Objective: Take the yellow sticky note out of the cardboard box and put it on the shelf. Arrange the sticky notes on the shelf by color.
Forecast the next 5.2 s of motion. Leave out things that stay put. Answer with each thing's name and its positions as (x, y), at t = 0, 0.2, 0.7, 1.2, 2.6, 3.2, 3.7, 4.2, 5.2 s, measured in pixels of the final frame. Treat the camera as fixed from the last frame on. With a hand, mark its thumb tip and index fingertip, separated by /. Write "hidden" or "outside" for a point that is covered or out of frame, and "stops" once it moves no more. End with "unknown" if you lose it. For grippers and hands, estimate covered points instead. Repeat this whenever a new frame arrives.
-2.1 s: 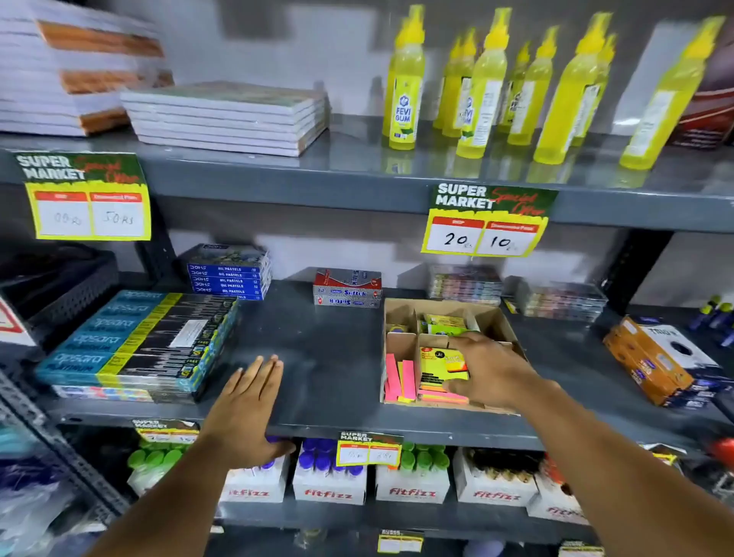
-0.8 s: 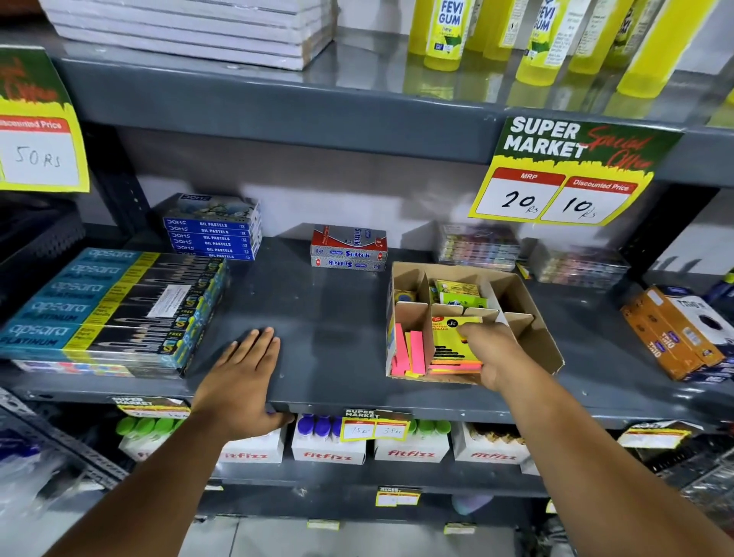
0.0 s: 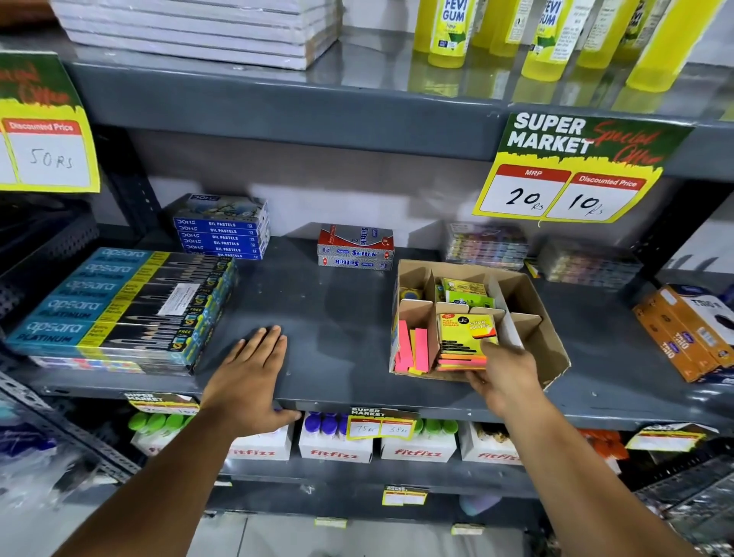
yellow sticky note pad: (466, 338) (476, 345) (450, 375) (367, 376) (345, 370) (348, 361) (346, 341) (288, 360) (295, 362)
orange sticky note pad: hidden hidden hidden hidden hidden hidden (362, 374) (350, 352) (326, 308)
left hand: (304, 410)/(281, 330) (303, 409)/(280, 330) (301, 410)/(281, 333) (302, 408)/(283, 330) (301, 406)/(282, 330) (299, 408)/(275, 325) (293, 404)/(269, 320) (289, 404)/(270, 322) (284, 400)/(262, 319)
right hand: (479, 340)/(479, 336) (493, 355)/(495, 348) (473, 397)/(471, 385) (388, 387)/(380, 381) (353, 411)/(324, 312) (360, 393)/(349, 350) (336, 378)/(330, 300) (289, 391)/(272, 305) (329, 337)/(317, 280)

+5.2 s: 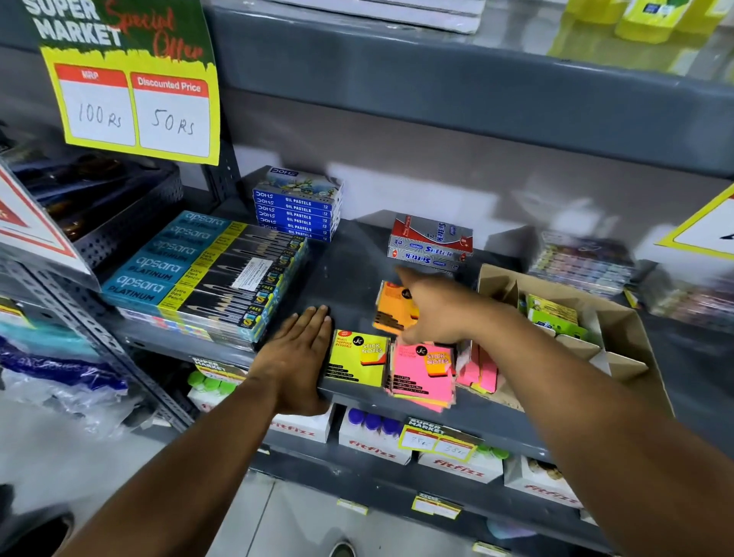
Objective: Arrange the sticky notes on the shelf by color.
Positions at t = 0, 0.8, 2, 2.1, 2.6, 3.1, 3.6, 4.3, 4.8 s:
orange sticky note pad: (399, 308) (368, 308) stops
pink sticky note pad: (422, 371) (422, 371) (420, 315) stops
yellow sticky note pad: hidden hidden (423, 372) (423, 372) (423, 372) (417, 369) (354, 353) (358, 357) (358, 357)
orange sticky note pad: hidden hidden hidden hidden hidden hidden (415, 391) (411, 374) (401, 307)
right hand: (397, 339)/(392, 275) (391, 363)/(381, 298) (438, 342)/(416, 286) (438, 345)/(417, 288) (412, 385)/(397, 318) (411, 397)/(396, 327) (344, 377)/(344, 302) (415, 406)/(402, 336) (399, 334)/(394, 268)

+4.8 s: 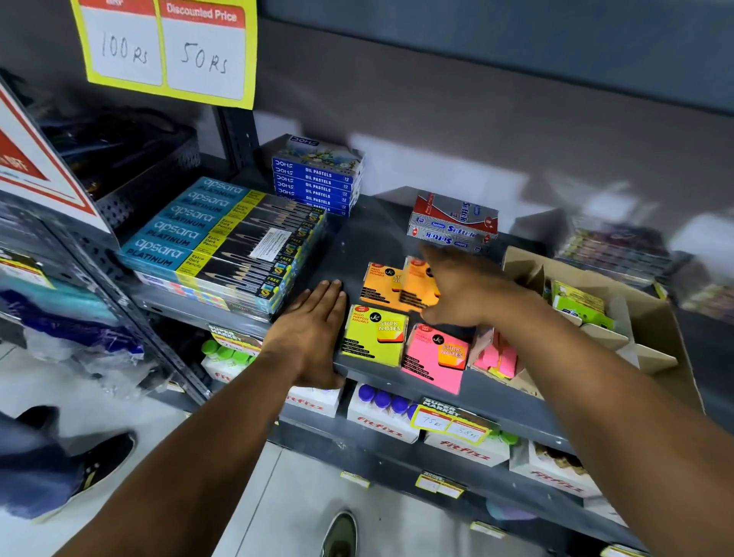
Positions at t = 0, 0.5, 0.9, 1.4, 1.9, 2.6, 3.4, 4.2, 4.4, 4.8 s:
orange sticky note pad: (424, 285) (384, 282) (386, 284) (386, 284) (386, 284) (386, 284) (386, 284) hidden hidden hidden
pink sticky note pad: (436, 357) (436, 357) (436, 357) (433, 362) (447, 292) (444, 297) (382, 276) (385, 282) stops
right hand: (418, 314)/(416, 245) (387, 302)/(383, 247) (403, 319)/(404, 270) (429, 394)/(420, 326) (451, 311)/(445, 262) (443, 326)/(439, 274) (384, 301)/(379, 249) (386, 308)/(380, 266) (380, 306)/(374, 242) (367, 305)/(366, 239)

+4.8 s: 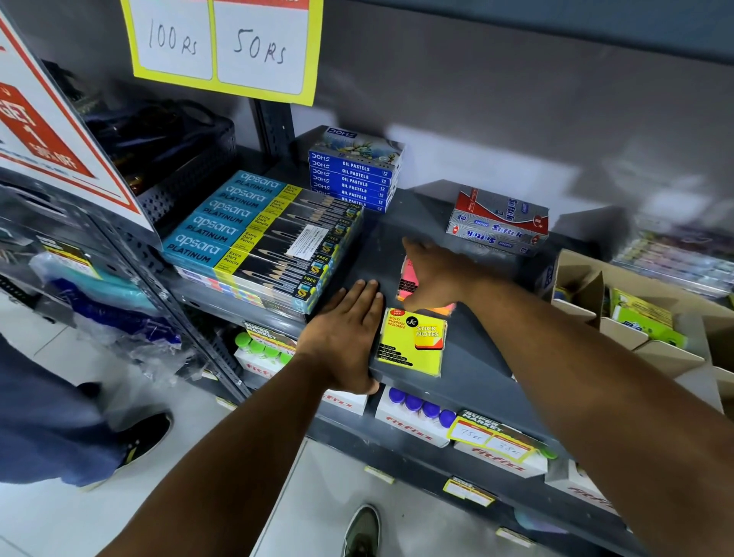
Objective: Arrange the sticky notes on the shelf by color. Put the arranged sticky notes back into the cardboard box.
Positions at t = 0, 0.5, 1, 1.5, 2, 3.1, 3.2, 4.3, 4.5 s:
pink sticky note pad: (420, 285) (421, 280) (424, 280) (414, 324) (407, 331) (607, 324) (630, 335) (595, 370) (594, 373)
right hand: (404, 307)/(404, 237) (398, 302)/(402, 240) (421, 310)/(419, 262) (415, 361)/(397, 270) (403, 374)/(396, 275) (606, 389)/(628, 321) (632, 400)/(655, 330) (594, 419)/(606, 320) (587, 417)/(607, 319)

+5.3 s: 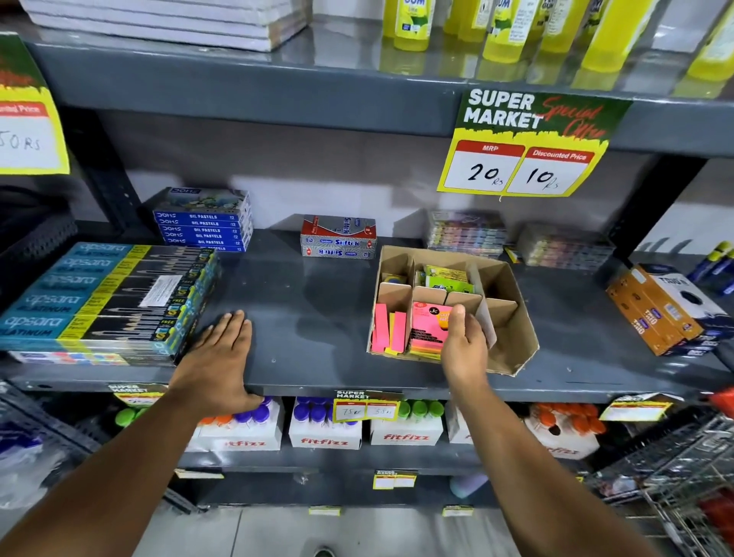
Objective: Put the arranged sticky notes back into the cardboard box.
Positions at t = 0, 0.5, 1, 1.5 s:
left hand: (271, 396)/(247, 316) (341, 359)/(310, 312) (386, 349)/(388, 332) (383, 348)/(384, 328)
right hand: (460, 304)/(451, 308) (518, 349)/(537, 332) (542, 350)/(528, 340) (538, 345)/(525, 338)

